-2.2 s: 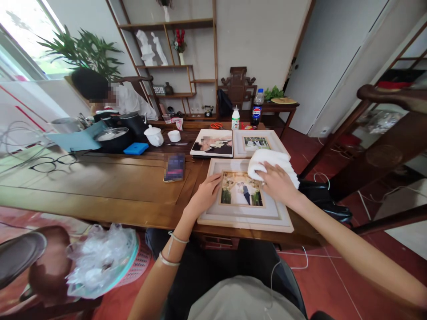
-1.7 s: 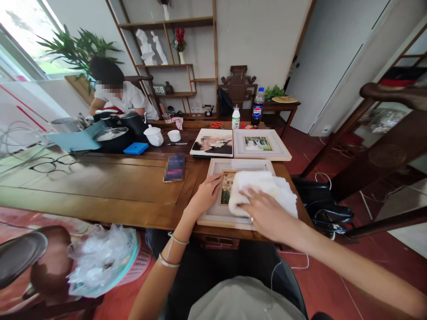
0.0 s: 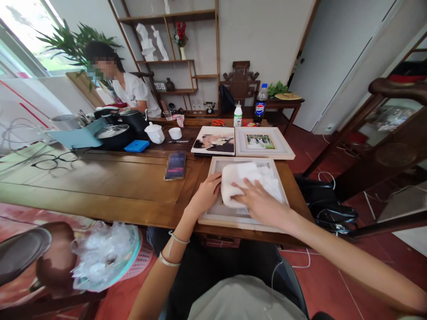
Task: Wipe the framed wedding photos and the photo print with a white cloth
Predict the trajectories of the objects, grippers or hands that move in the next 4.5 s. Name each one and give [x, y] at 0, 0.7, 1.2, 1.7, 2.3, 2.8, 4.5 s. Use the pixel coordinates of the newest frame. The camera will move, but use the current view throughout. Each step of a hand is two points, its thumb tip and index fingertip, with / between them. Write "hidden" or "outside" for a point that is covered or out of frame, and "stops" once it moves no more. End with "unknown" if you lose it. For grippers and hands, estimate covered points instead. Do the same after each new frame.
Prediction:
white fluffy cloth: [250, 182] [261, 164] [258, 207] [272, 159] [273, 166] [233, 193] [305, 215]
white-framed wedding photo with golden backdrop: [242, 188] [244, 191] [240, 176] [243, 189] [244, 189] [247, 181] [276, 138]
left hand: [221, 184]/[229, 177] [221, 184]/[228, 176] [220, 184]/[227, 176] [220, 184]/[228, 177] [210, 179]/[211, 169] [210, 178]/[207, 170] [241, 126]/[246, 132]
right hand: [258, 205]/[232, 199] [260, 181]/[242, 173] [251, 235]/[233, 226] [272, 171]/[257, 162] [272, 180]/[255, 176] [239, 216]/[219, 214] [316, 158]/[311, 155]

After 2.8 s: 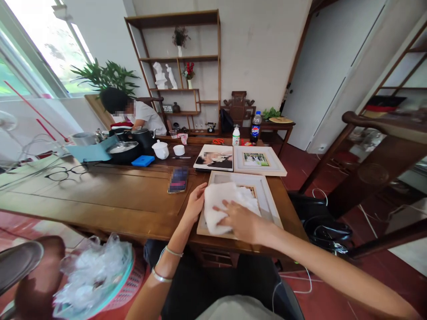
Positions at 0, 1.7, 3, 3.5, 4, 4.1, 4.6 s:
white fluffy cloth: [230, 204] [293, 224] stops
white-framed wedding photo with golden backdrop: [244, 194] [265, 158] hidden [304, 148] [270, 163] [267, 163] [256, 159]
white-framed wedding photo with green garden: [256, 159] hidden [263, 144] [225, 188] [217, 208] [217, 207] [221, 206]
left hand: [210, 191]/[207, 184] [237, 147]/[241, 151] [254, 156]/[252, 154] [200, 209]/[197, 200] [194, 233]/[187, 223] [197, 231]/[188, 221] [201, 230]/[195, 221]
right hand: [236, 226]/[217, 224] [299, 174]/[296, 171] unknown

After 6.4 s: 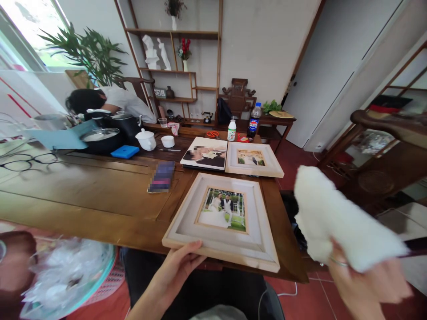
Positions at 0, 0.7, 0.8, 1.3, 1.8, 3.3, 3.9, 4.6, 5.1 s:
white fluffy cloth: [337, 222] [275, 220] [274, 221] [291, 208] [266, 194] [260, 182] [251, 228] [253, 235] [234, 232]
white-framed wedding photo with green garden: [223, 210] [228, 214] [228, 214] [228, 213] [229, 213] [230, 211] [227, 207] [229, 206] [231, 205]
left hand: [199, 244]/[197, 230] [192, 215]/[193, 199] [196, 206]/[199, 190] [198, 203]/[210, 191] [200, 204]/[209, 193] [203, 200]/[213, 192] stops
right hand: [317, 237]/[322, 242] [281, 240]/[265, 241] [282, 241]/[265, 242] [294, 220]/[288, 223] [265, 208]/[252, 198] [259, 199]/[247, 186] [259, 260]/[236, 245] [262, 269]/[229, 256] [214, 257]/[207, 249]

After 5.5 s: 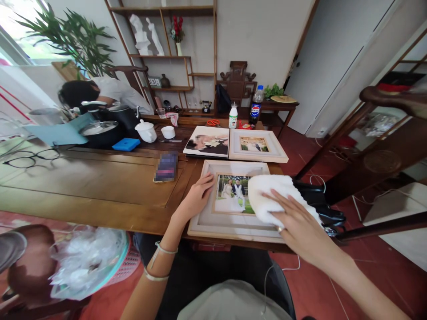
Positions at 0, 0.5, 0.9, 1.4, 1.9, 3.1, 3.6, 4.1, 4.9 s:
white fluffy cloth: [280, 199] [271, 201] [266, 188] [255, 200] [264, 179] [246, 174] [256, 220] [245, 139] [268, 191]
right hand: [287, 225]/[264, 214] [268, 229]/[248, 217] [267, 210]/[252, 199] [253, 224]/[233, 213] [265, 199]/[251, 187] [246, 192]/[229, 183] [264, 245]/[242, 238] [249, 166]/[233, 160] [268, 212]/[249, 202]

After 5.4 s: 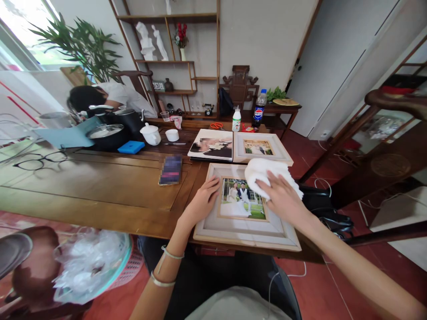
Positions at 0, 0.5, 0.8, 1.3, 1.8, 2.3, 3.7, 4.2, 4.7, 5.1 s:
white fluffy cloth: [272, 179] [263, 226] [267, 188] [264, 215] [267, 172] [249, 228] [272, 178] [277, 227] [273, 181] [267, 220]
right hand: [273, 199]/[255, 182] [270, 257]/[238, 245] [288, 216]/[260, 206] [274, 242]/[242, 232] [264, 190]/[249, 176] [259, 264]/[230, 251] [276, 196]/[260, 184] [295, 261]/[258, 243] [272, 202]/[255, 190] [276, 254]/[247, 234]

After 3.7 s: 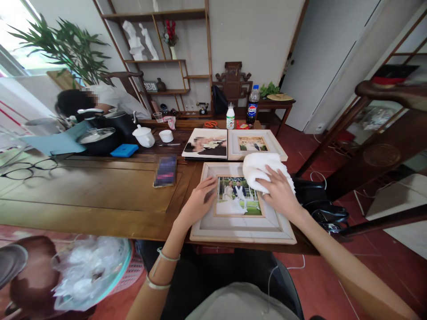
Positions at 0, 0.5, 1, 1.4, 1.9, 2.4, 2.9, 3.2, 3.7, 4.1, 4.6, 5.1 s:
white fluffy cloth: [267, 173] [272, 222] [268, 177] [262, 215] [231, 162] [267, 168] [263, 203] [265, 166] [260, 211] [267, 176] [241, 213] [273, 183]
right hand: [272, 192]/[255, 180] [290, 254]/[253, 239] [267, 197]/[251, 186] [271, 248]/[243, 231] [239, 178]/[222, 170] [274, 185]/[256, 182] [264, 226]/[242, 213] [261, 179]/[251, 167] [268, 241]/[241, 229] [266, 192]/[253, 180] [225, 238]/[216, 223] [275, 198]/[262, 186]

